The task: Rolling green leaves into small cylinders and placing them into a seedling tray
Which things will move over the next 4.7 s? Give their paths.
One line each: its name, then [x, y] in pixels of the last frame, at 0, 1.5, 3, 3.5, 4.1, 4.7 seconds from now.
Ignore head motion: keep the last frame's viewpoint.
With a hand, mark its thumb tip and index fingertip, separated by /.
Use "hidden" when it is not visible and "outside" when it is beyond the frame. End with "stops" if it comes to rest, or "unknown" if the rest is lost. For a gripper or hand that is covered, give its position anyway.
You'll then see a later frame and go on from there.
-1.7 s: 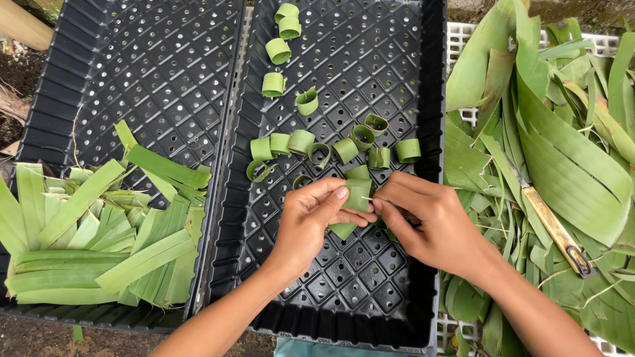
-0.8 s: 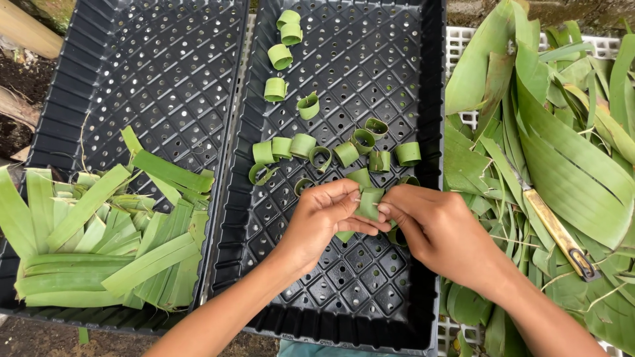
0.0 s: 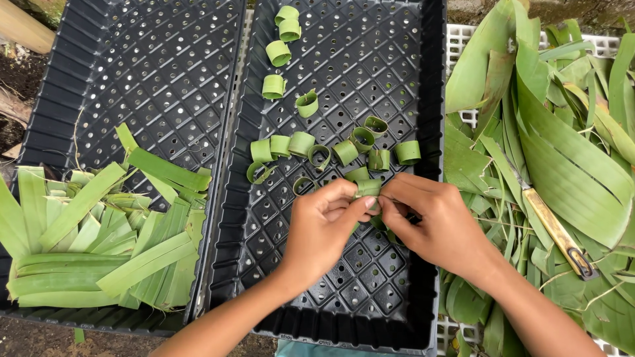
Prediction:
green leaf roll: [368, 191] [336, 195] [335, 197] [322, 175] hidden hidden
green leaf roll: [308, 103] [308, 103] [308, 103] [308, 103] [306, 106] [312, 45]
green leaf roll: [281, 145] [281, 145] [281, 145] [274, 147] [272, 132] hidden
green leaf roll: [302, 143] [302, 143] [302, 143] [296, 141] [290, 125] hidden
green leaf roll: [319, 157] [319, 157] [319, 157] [314, 151] [311, 130] hidden
green leaf roll: [345, 152] [345, 152] [345, 152] [339, 157] [337, 136] hidden
green leaf roll: [408, 152] [408, 152] [408, 152] [404, 150] [403, 135] hidden
green leaf roll: [343, 231] [343, 231] [343, 231] [323, 203] hidden hidden
left hand: [372, 204]/[372, 206] [335, 196]/[346, 184] [352, 258]/[324, 184] [317, 207]/[308, 145] [238, 221]/[240, 150] [256, 157]/[275, 98]
right hand: [382, 201]/[388, 212] [413, 170]/[416, 158] [374, 259]/[384, 173] [331, 217]/[319, 158] [291, 210]/[257, 191] [335, 191]/[293, 139]

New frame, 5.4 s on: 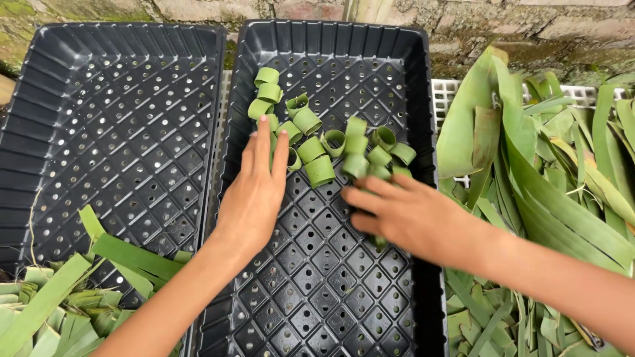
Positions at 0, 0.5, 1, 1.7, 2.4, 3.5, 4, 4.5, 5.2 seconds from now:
green leaf strip: hidden hidden hidden hidden hidden [156, 340] [136, 344] [107, 349] [140, 347]
green leaf roll: [267, 77] [267, 77] [267, 56] [267, 53] [267, 53] hidden hidden hidden hidden
green leaf roll: [270, 92] [265, 91] [265, 69] [264, 68] [264, 68] hidden hidden hidden hidden
green leaf roll: [260, 109] [258, 106] [261, 86] [259, 83] [259, 83] hidden hidden hidden hidden
green leaf roll: [297, 105] [288, 99] [280, 75] [283, 61] hidden hidden hidden hidden hidden
left hand: [248, 192]/[281, 133] [319, 208]/[329, 157] [321, 140]/[327, 106] [289, 146]/[302, 131] [276, 222]/[282, 205] outside/[128, 352] [136, 340]/[127, 334] [121, 329]/[137, 309] [162, 328]/[158, 291]
right hand: [392, 234]/[358, 225] [394, 220]/[339, 220] [372, 132]/[346, 130] [398, 147]/[394, 142] [354, 198]/[362, 183] [181, 320]/[148, 294] [157, 301]/[149, 301] [124, 294]/[130, 292] [149, 298]/[148, 296]

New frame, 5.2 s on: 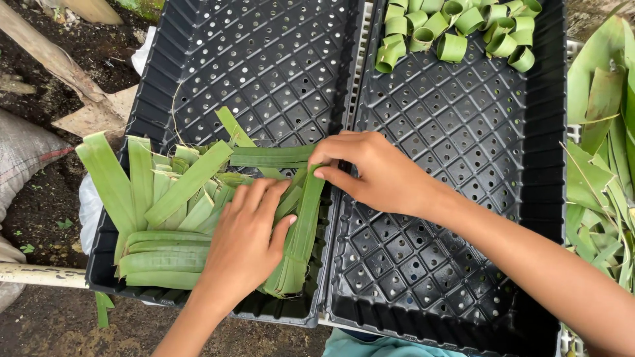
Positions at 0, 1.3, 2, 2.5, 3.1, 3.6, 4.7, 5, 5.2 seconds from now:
green leaf strip: [306, 213] [404, 181] [533, 203] [534, 202] [521, 205] [527, 210] [548, 191] [551, 185] [548, 186]
left hand: [292, 218]/[287, 187] [383, 191]/[387, 160] [517, 195]/[520, 197] [520, 199]/[520, 201] [506, 200]/[510, 199] [499, 192]/[513, 182] [531, 193]/[564, 171] [556, 200]/[559, 191] [553, 201]/[556, 194]
right hand: [314, 175]/[312, 173] [455, 154]/[427, 163] [607, 165]/[581, 149] [564, 184]/[533, 162] [561, 188]/[534, 168] [555, 197]/[546, 180] [531, 201]/[533, 204] [533, 196]/[542, 202] [532, 196]/[545, 204]

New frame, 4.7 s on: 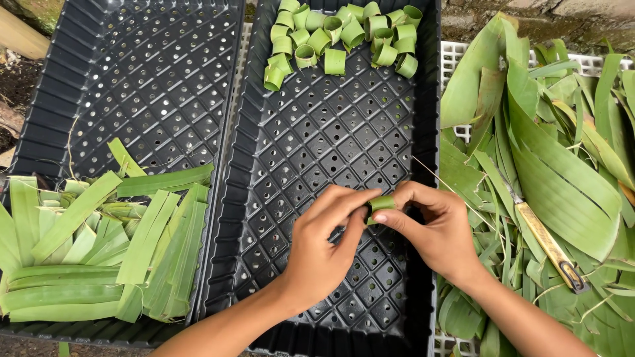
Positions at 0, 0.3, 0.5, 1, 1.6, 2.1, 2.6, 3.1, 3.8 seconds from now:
green leaf strip: [381, 206] [383, 200] [382, 201] [359, 192] [361, 192] [351, 189] [356, 194] [365, 197] [366, 199]
thin wooden stick: [449, 187] [449, 187] [449, 187] [449, 187] [406, 179] [370, 199] [367, 201] hidden hidden
left hand: [362, 210]/[381, 188] [373, 217]/[379, 208] [374, 218]/[378, 210] [355, 199]/[354, 197] [358, 201]/[357, 199] [350, 195]/[347, 195] [355, 204]/[351, 200] [364, 214]/[363, 204] [353, 193]/[369, 194]
right hand: [376, 216]/[382, 218] [382, 210]/[392, 215] [382, 210]/[395, 217] [474, 176]/[477, 184] [414, 185]/[415, 187] [380, 207]/[379, 213] [380, 211]/[372, 214] [376, 212]/[384, 225] [383, 200]/[386, 215]

